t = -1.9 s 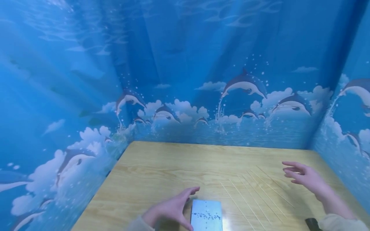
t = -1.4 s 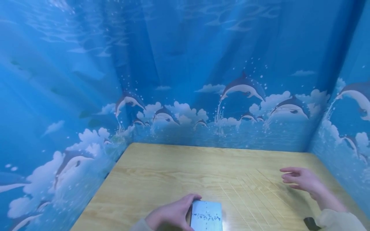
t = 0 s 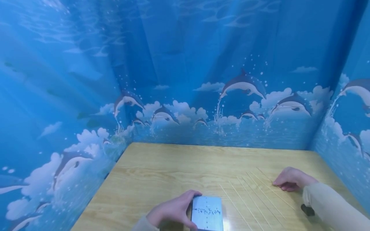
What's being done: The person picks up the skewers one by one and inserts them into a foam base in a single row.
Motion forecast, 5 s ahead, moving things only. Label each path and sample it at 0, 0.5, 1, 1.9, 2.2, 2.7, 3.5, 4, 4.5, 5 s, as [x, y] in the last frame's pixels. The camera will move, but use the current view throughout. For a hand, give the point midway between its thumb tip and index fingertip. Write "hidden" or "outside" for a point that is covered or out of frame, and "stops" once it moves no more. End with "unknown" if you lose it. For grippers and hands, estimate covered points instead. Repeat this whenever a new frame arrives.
light blue foam block: [208, 214] [207, 214] [207, 210] [208, 207] [207, 204] [207, 203] stops
thin bamboo skewer: [275, 185] [275, 186] [279, 186] [261, 167] [249, 163] [234, 158] [203, 172] [197, 175] stops
left hand: [200, 211] [199, 211] [200, 207] [201, 202] [200, 200] [200, 198] stops
right hand: [276, 185] [276, 186] [277, 185] [259, 166] [248, 162] [233, 160] [202, 171] [196, 176] [195, 179] [195, 179]

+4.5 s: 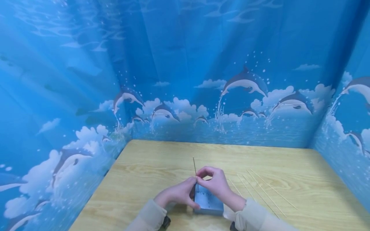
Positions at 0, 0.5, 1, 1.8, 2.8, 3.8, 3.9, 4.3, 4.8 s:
right hand: [196, 177] [196, 178] [196, 178] [199, 176] [254, 167] [272, 183] [272, 183] [271, 184] [270, 187]

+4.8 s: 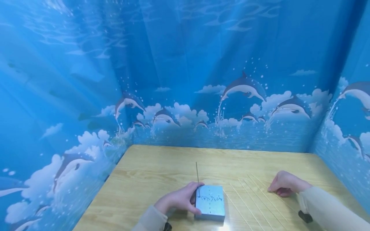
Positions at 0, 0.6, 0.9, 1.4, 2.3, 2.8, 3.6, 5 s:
thin bamboo skewer: [270, 192] [270, 191] [276, 190] [268, 182] [237, 165] [225, 165] [206, 175] [202, 180]
right hand: [271, 191] [272, 191] [273, 189] [263, 178] [236, 163] [225, 165] [206, 175] [202, 180]

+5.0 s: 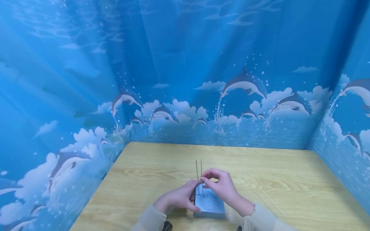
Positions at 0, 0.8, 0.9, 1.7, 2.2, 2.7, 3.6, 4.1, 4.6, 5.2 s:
right hand: [202, 178] [200, 179] [200, 180] [208, 174] [235, 162] [256, 160] [267, 182] [265, 187] [264, 189] [265, 190]

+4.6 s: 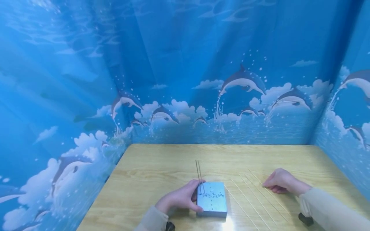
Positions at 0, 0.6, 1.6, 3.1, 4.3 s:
thin bamboo skewer: [267, 191] [268, 190] [267, 180] [227, 164] [208, 174]
right hand: [266, 186] [268, 188] [262, 168] [226, 162] [208, 171]

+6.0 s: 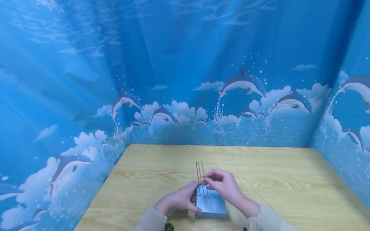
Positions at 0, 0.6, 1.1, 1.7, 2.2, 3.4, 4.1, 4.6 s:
right hand: [204, 180] [204, 180] [206, 179] [208, 176] [230, 165] [261, 184] [259, 193] [258, 195]

